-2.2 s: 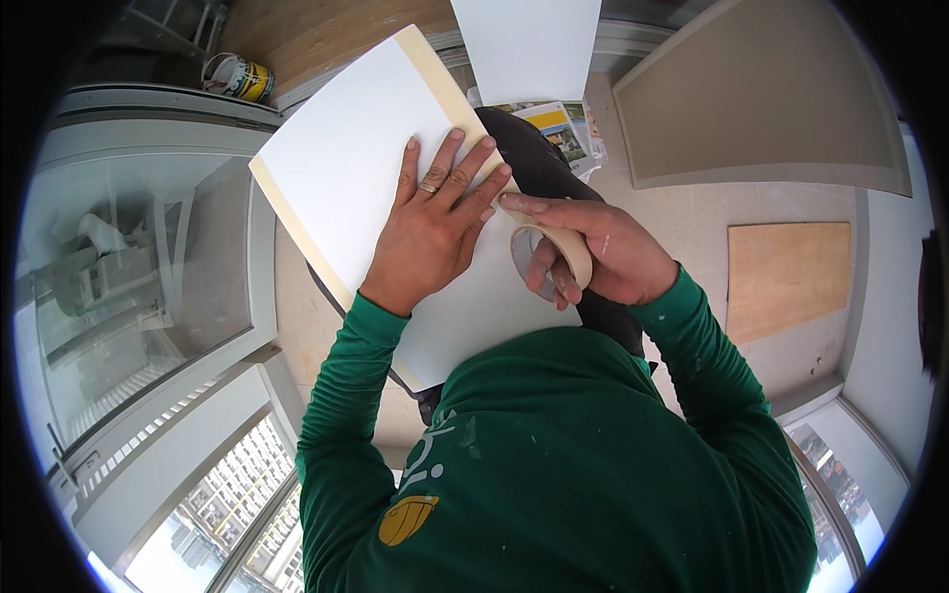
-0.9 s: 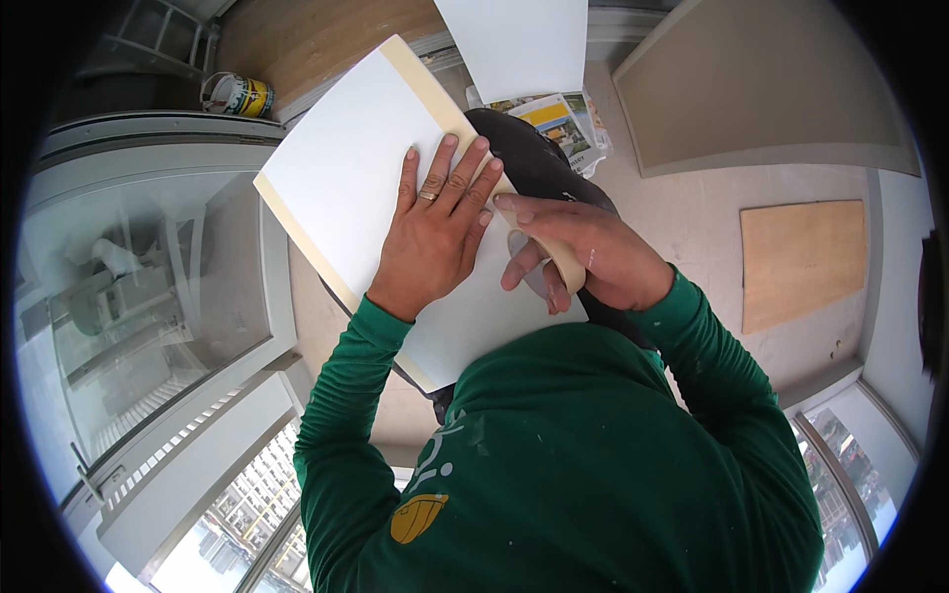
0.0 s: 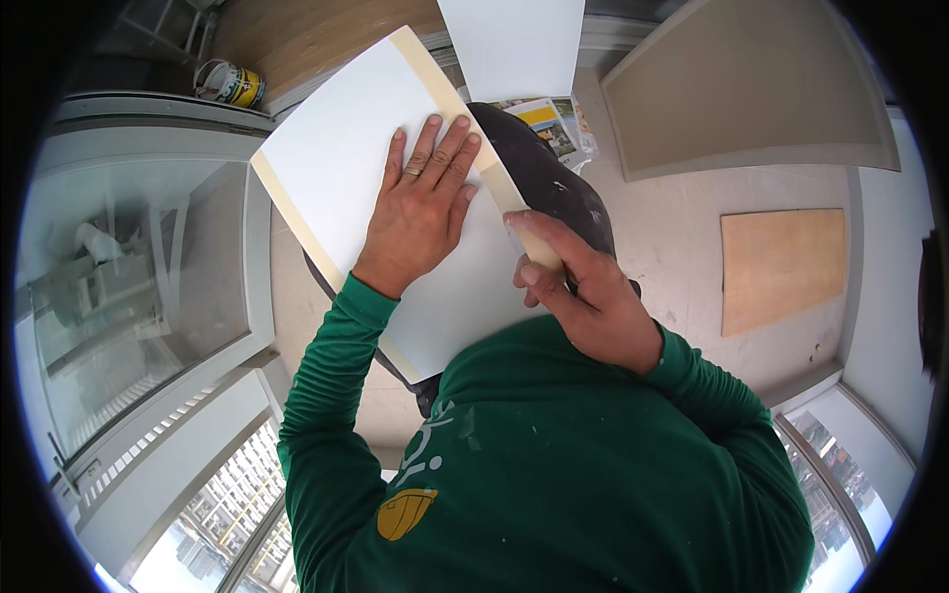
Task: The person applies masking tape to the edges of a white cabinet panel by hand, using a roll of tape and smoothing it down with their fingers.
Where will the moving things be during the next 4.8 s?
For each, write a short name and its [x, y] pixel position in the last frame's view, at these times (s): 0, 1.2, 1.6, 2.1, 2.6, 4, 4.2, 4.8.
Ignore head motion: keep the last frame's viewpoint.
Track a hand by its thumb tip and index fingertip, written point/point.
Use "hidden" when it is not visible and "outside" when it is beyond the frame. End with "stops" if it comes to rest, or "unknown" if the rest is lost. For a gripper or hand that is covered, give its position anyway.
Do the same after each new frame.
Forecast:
roll of beige masking tape: [540, 252] [546, 269] [543, 272] [541, 278] [541, 286] [558, 233] [548, 236] [542, 246]
right hand: [528, 276]/[511, 225] [549, 298]/[521, 267] [553, 293]/[525, 264] [544, 298]/[521, 262] [544, 295]/[520, 262] [568, 251]/[552, 218] [565, 267]/[549, 230] [557, 278]/[537, 238]

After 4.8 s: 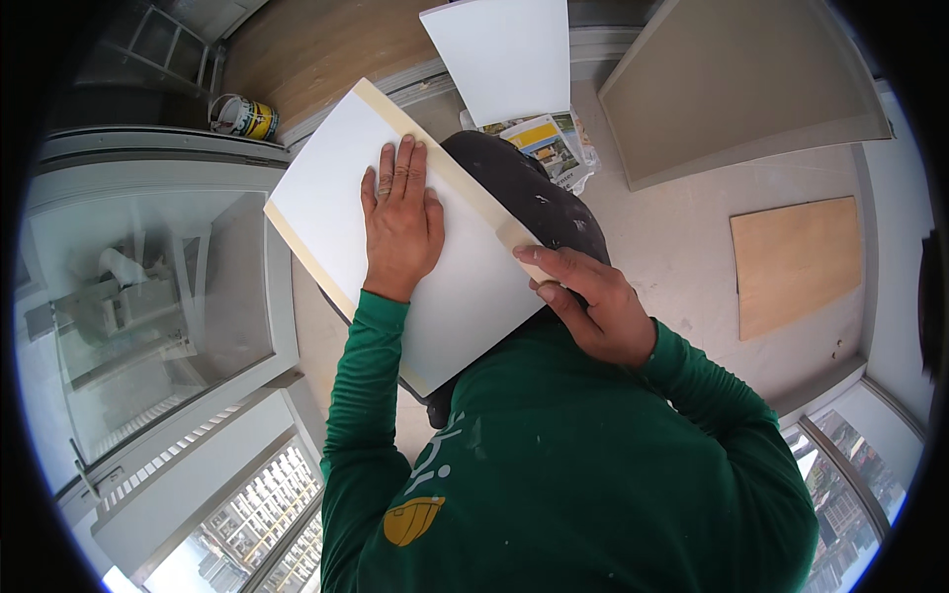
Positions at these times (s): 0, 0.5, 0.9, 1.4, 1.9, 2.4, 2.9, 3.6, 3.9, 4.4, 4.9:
roll of beige masking tape: [531, 258] [530, 266] [536, 273] [550, 285] hidden hidden hidden hidden hidden hidden hidden
right hand: [548, 288]/[524, 251] [547, 294]/[520, 256] [552, 295]/[530, 262] [565, 298]/[545, 278] [559, 300]/[546, 280] [556, 305]/[545, 278] [566, 310]/[544, 273] [562, 310]/[545, 281] [561, 310]/[544, 281] [561, 310]/[539, 278] [561, 309]/[538, 275]

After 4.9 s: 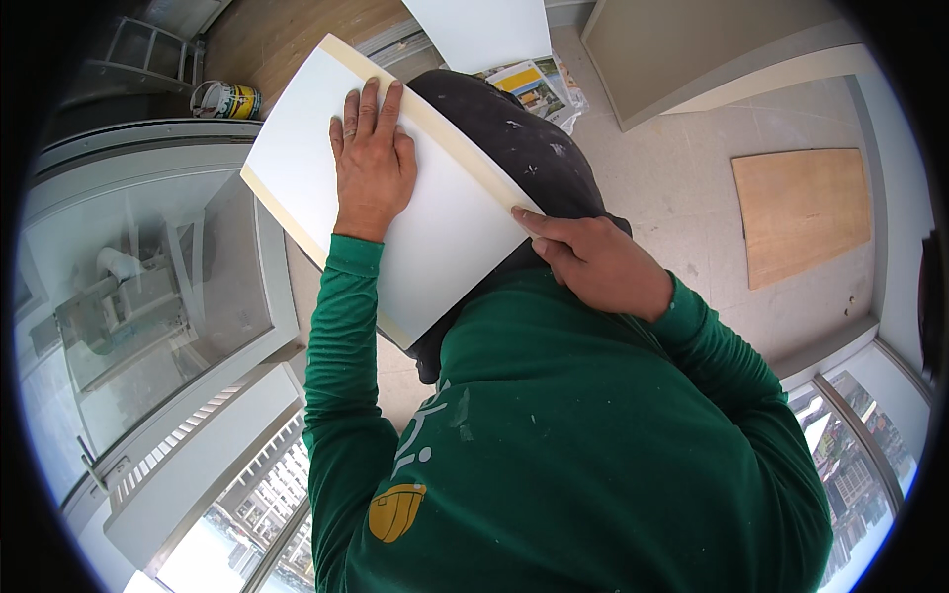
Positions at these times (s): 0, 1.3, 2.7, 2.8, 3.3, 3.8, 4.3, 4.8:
left hand: [395, 131]/[398, 83] [399, 131]/[411, 95] [400, 134]/[418, 103] [403, 136]/[421, 106] [419, 140]/[429, 111] [459, 162]/[433, 109] [464, 166]/[433, 110] [473, 178]/[442, 112]

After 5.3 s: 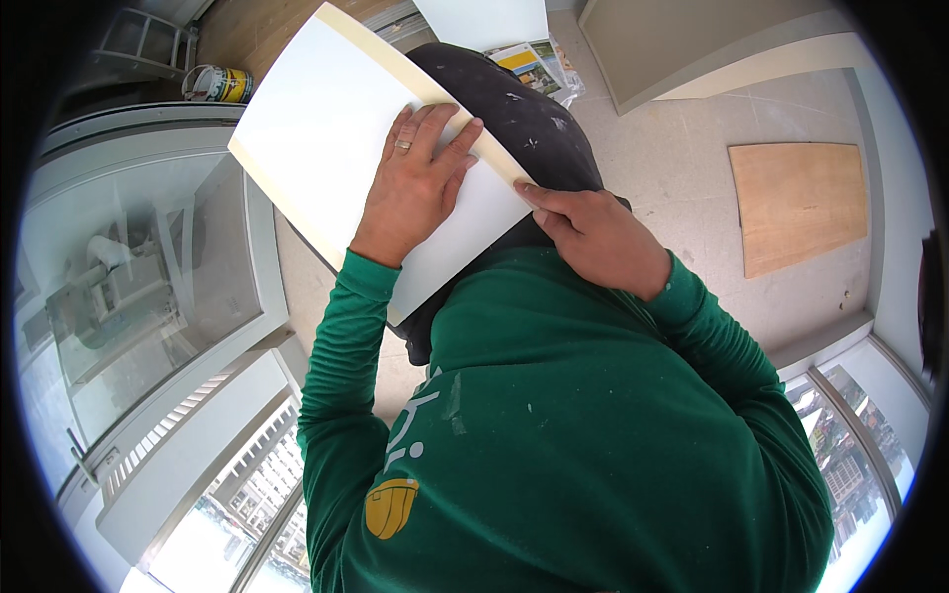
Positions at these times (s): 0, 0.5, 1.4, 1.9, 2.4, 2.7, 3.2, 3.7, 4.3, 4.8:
left hand: [468, 162]/[478, 122] [506, 240]/[502, 153] [505, 228]/[497, 151] [505, 228]/[499, 150] [503, 230]/[497, 151] [503, 230]/[498, 154] [504, 228]/[496, 154] [503, 227]/[499, 154] [506, 222]/[502, 147] [502, 199]/[488, 122]
right hand: [543, 211]/[525, 189] [541, 210]/[522, 188] [544, 216]/[522, 190] [545, 219]/[523, 193] [545, 220]/[524, 192] [544, 222]/[524, 195] [541, 216]/[520, 194] [542, 210]/[522, 194] [548, 232]/[525, 201] [561, 210]/[537, 181]

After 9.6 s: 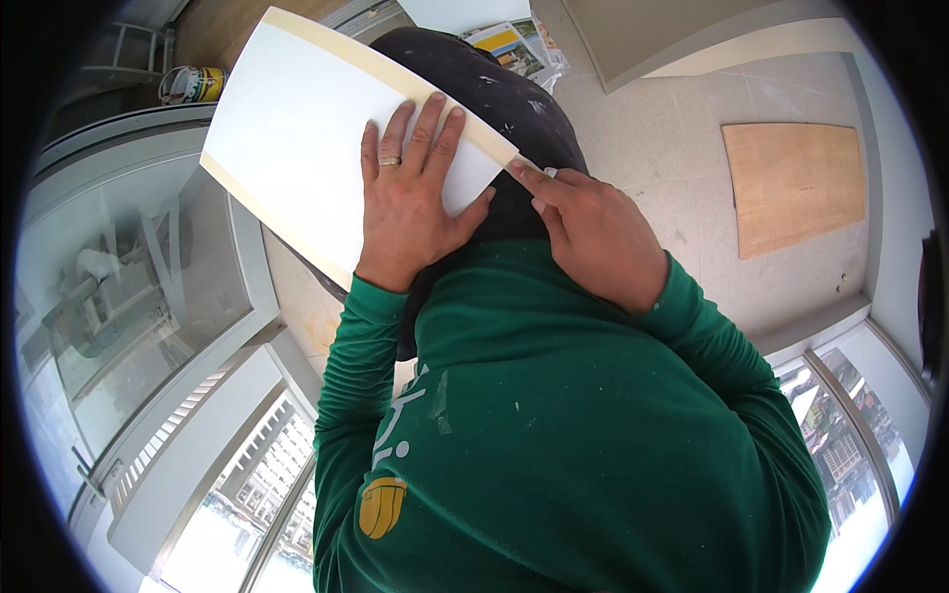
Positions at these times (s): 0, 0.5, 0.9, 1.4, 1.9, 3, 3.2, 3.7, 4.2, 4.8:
white cabinet panel with taped edges: [344, 151] [341, 153] [341, 154] [340, 154] [340, 154] [341, 156] [340, 155] [339, 153] [346, 144] [373, 147]
left hand: [480, 189]/[460, 110] [486, 190]/[489, 126] [488, 188]/[488, 124] [485, 191]/[503, 139] [487, 191]/[505, 147] [489, 188]/[508, 138] unknown

